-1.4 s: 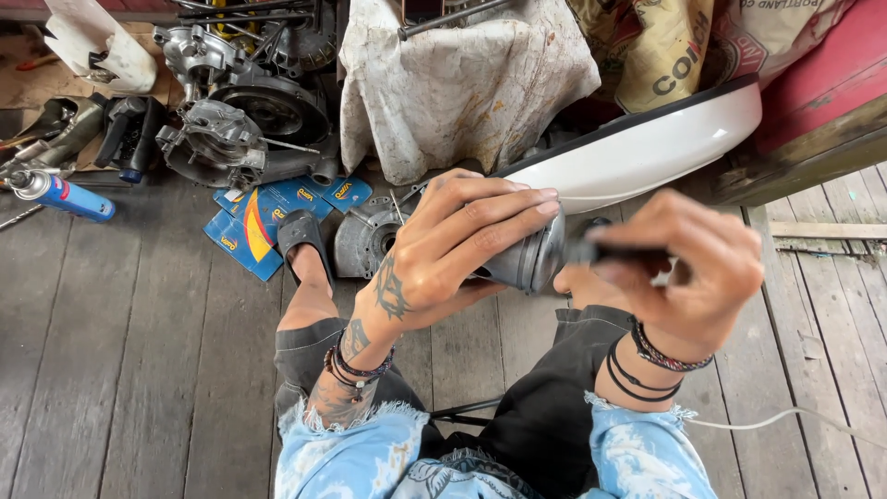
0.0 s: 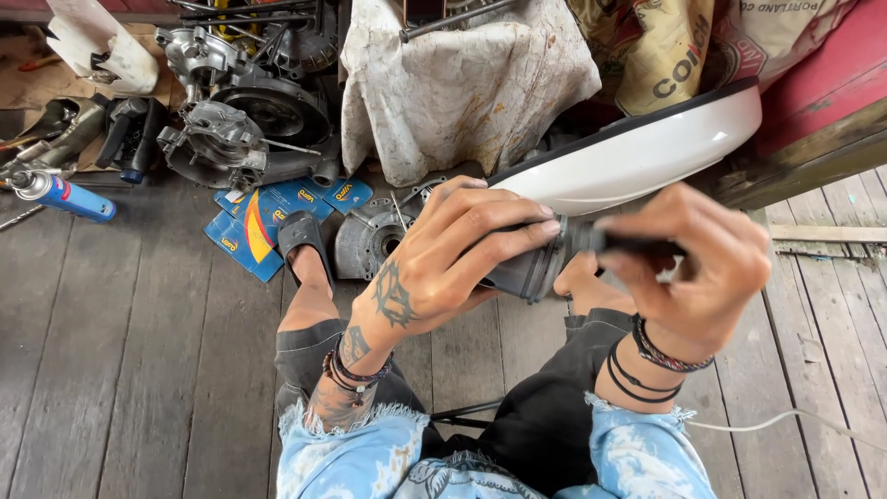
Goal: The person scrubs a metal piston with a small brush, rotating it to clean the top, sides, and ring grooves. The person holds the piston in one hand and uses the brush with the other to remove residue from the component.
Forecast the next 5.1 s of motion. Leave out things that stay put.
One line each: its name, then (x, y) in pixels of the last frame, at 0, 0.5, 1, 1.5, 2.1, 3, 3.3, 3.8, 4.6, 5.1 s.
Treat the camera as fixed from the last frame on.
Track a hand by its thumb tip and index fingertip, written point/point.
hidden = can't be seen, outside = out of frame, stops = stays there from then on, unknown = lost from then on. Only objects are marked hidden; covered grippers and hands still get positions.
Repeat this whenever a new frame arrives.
silver metal piston: (521, 259) (520, 251) (527, 262) (529, 270) (508, 248) (498, 255) (516, 261) (513, 259) (491, 270) (500, 264)
small gray-handled brush: (638, 245) (638, 235) (668, 231) (680, 222) (709, 220) (743, 223) (691, 244) (692, 231) (658, 229) (660, 203)
left hand: (523, 254)/(548, 226) (529, 247)/(541, 244) (522, 255)/(536, 252) (536, 260)/(542, 255) (530, 252)/(553, 250) (513, 259)/(540, 268) (542, 280)/(569, 287) (535, 272)/(559, 272) (517, 296)/(507, 210) (522, 286)/(528, 214)
right hand: (588, 250)/(606, 240) (601, 244)/(603, 228) (591, 278)/(590, 250) (616, 266)/(590, 241) (576, 274)/(580, 221) (641, 245)/(638, 216) (595, 286)/(590, 260) (603, 278)/(585, 251) (597, 272)/(589, 252) (591, 232)/(596, 205)

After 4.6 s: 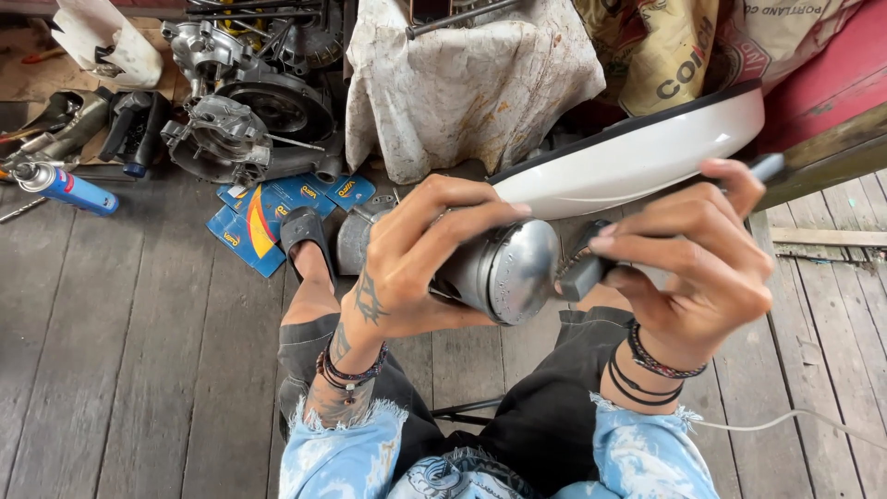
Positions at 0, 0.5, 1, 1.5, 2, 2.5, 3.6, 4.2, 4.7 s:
silver metal piston: (502, 268) (511, 262) (509, 255) (511, 253) (509, 250) (504, 253) (488, 267) (500, 267) (466, 344)
small gray-handled brush: (668, 229) (670, 204) (664, 212) (646, 249) (644, 241) (647, 242) (642, 218) (647, 212) (558, 314)
left hand: (528, 293)/(519, 208) (532, 283)/(540, 213) (530, 270)/(536, 209) (535, 291)/(547, 212) (536, 267)/(533, 203) (524, 276)/(527, 204) (509, 296)/(516, 212) (519, 296)/(533, 204) (489, 388)/(482, 298)
right hand: (607, 271)/(598, 251) (602, 231)/(605, 205) (595, 243)/(595, 219) (577, 293)/(564, 272) (573, 284)/(565, 264) (585, 298)/(568, 274) (593, 263)/(582, 240) (575, 250)/(575, 224) (520, 323)/(519, 306)

